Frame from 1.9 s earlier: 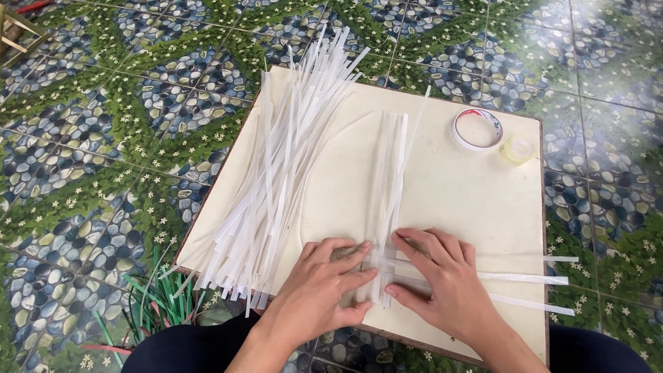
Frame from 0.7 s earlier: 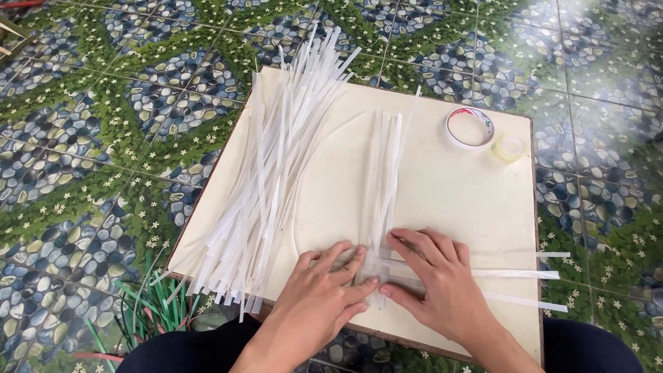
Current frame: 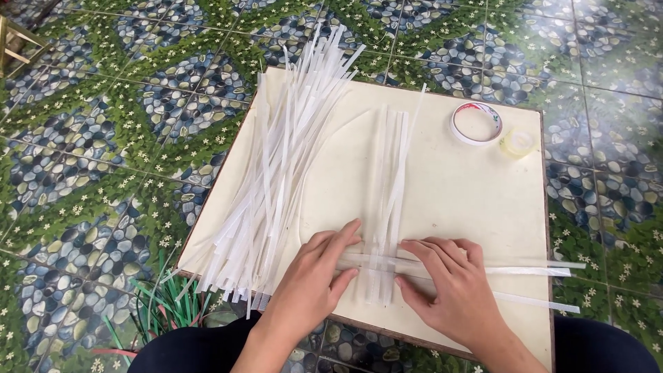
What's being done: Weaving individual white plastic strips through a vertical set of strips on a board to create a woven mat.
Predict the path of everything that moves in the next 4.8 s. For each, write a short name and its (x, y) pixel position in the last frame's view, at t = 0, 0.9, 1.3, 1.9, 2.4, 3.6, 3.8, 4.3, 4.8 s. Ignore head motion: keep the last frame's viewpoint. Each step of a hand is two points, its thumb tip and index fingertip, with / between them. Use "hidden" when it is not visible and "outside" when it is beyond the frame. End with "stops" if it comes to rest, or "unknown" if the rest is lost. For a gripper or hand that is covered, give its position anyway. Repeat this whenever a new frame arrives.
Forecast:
left hand: (354, 273)/(359, 221) (355, 275)/(358, 221) (354, 274)/(358, 222) (356, 272)/(355, 221) (358, 275)/(365, 249) (348, 264)/(364, 242) (363, 270)/(370, 257) (371, 273)/(381, 263) (371, 274)/(381, 264)
right hand: (399, 276)/(403, 249) (398, 275)/(405, 269) (398, 275)/(406, 272) (399, 275)/(404, 262) (435, 282)/(435, 274) (462, 310)/(461, 299) (452, 306)/(452, 289) (446, 307)/(449, 283) (447, 308)/(456, 282)

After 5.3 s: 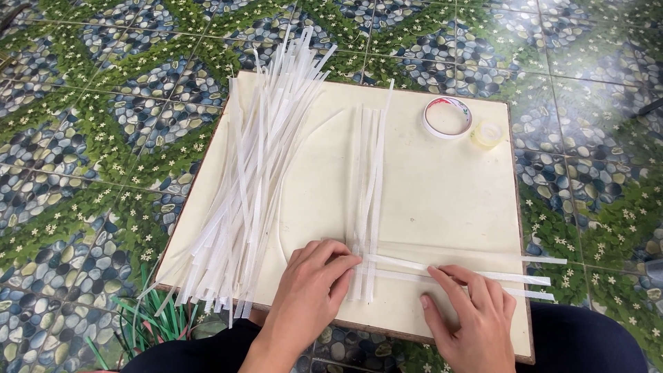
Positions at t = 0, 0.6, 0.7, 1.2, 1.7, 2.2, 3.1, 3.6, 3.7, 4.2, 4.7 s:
left hand: (349, 272)/(358, 263) (349, 273)/(358, 264) (349, 272)/(358, 263) (349, 273)/(358, 263) (349, 273)/(359, 265) (349, 273)/(359, 265) (349, 273)/(359, 267) (350, 273)/(359, 263) (350, 271)/(359, 258) (339, 265)/(344, 229) (341, 270)/(352, 237)
right hand: (426, 299)/(429, 272) (426, 299)/(429, 271) (426, 299)/(429, 270) (425, 299)/(429, 269) (426, 298)/(428, 270) (424, 298)/(428, 270) (425, 298)/(429, 269) (425, 299)/(429, 268) (427, 299)/(431, 271) (377, 274)/(380, 258) (378, 276)/(375, 254)

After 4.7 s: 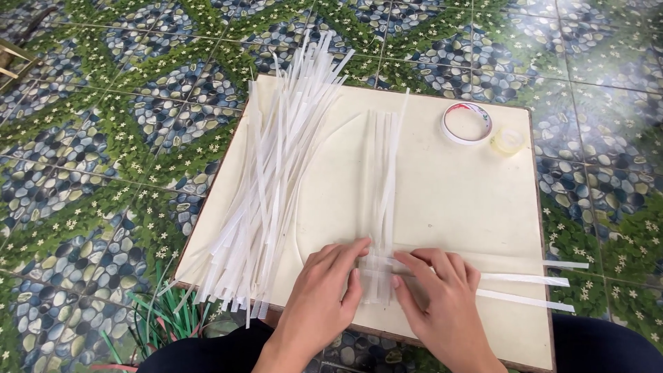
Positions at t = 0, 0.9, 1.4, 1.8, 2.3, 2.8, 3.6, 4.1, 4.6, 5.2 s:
translucent white plastic strip: hidden hidden hidden (278, 153) (256, 179) (126, 133) (446, 212) (399, 198) (400, 194) (403, 190)
left hand: (359, 274)/(370, 241) (338, 255)/(344, 228) (278, 236)/(266, 223) (276, 227)/(272, 228) (277, 224)/(274, 233) (226, 214)/(233, 205) (399, 286)/(387, 284) (377, 271)/(381, 256) (376, 273)/(381, 263) (368, 280)/(389, 265)
right hand: (395, 281)/(392, 259) (396, 294)/(397, 261) (397, 293)/(402, 260) (399, 293)/(404, 260) (398, 294)/(404, 260) (398, 294)/(404, 260) (438, 247)/(427, 261) (406, 222)/(423, 246) (397, 211)/(411, 222) (401, 209)/(414, 215)

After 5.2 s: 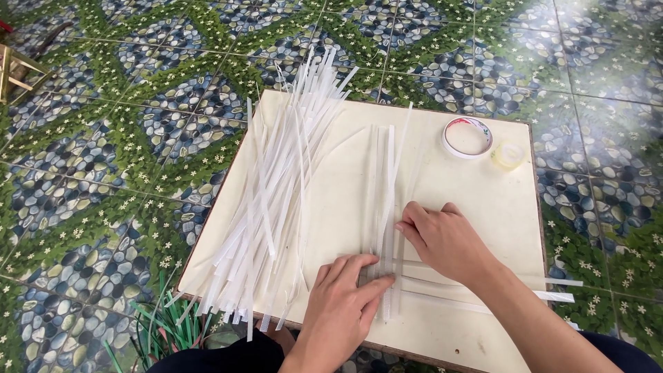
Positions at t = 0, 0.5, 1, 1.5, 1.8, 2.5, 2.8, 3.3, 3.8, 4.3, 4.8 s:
translucent white plastic strip: (406, 204) (408, 206) (446, 165) (456, 156) (427, 187) (454, 180) (478, 177) (482, 182) (473, 194) (465, 195) (442, 198)
left hand: (371, 295)/(392, 280) (381, 289)/(388, 279) (382, 292)/(386, 264) (381, 290)/(389, 272) (376, 303)/(393, 283) (388, 299)/(393, 282) stops
right hand: (405, 224)/(417, 229) (405, 278)/(436, 293) (431, 240)/(424, 232) (433, 228)/(431, 233) (433, 235)/(422, 233) (441, 256)/(447, 258) (454, 257)/(461, 262) (473, 260)/(478, 266) (488, 259)/(490, 269) (471, 267)/(471, 271) (435, 257)/(439, 267)

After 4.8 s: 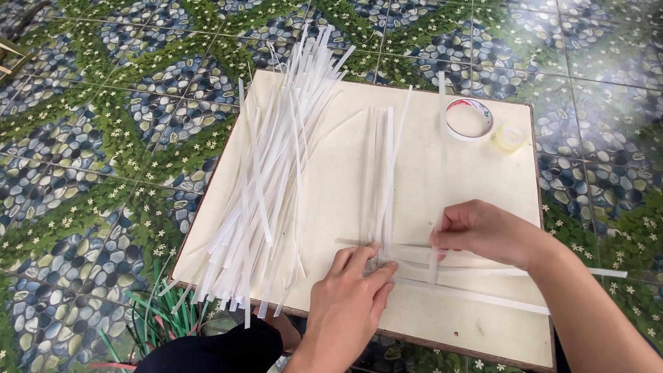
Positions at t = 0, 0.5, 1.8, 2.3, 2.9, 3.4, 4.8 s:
translucent white plastic strip: (442, 181) (455, 185) (398, 203) (397, 204) (397, 196) stops
left hand: (387, 284)/(394, 268) (386, 285)/(394, 268) (384, 287)/(387, 260) (385, 287)/(387, 258) (380, 283)/(382, 254) (273, 214)/(255, 206) (445, 290)/(436, 292)
right hand: (435, 241)/(438, 252) (413, 239)/(424, 250) (394, 304)/(397, 221) (389, 305)/(397, 220) (394, 296)/(411, 222) (399, 288)/(419, 241) (452, 257)/(433, 258)

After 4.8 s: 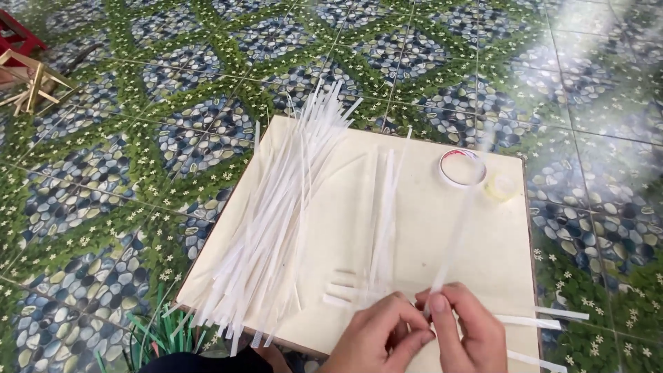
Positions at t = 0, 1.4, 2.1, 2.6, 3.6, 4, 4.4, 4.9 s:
translucent white plastic strip: (456, 233) (467, 178) (437, 228) (456, 231) (404, 242) (407, 242) (396, 242) (396, 242)
left hand: (426, 331)/(416, 333) (391, 305)/(386, 301) (391, 308)/(388, 314) (390, 308)/(390, 313) (376, 320)/(389, 309) (380, 319)/(388, 290) (381, 319)/(389, 285) (382, 318)/(389, 283)
right hand: (435, 299)/(419, 300) (428, 260)/(433, 268) (443, 277)/(440, 268) (455, 278)/(454, 281) (403, 294)/(413, 288) (396, 336)/(400, 261) (389, 330)/(395, 257) (391, 331)/(396, 258)

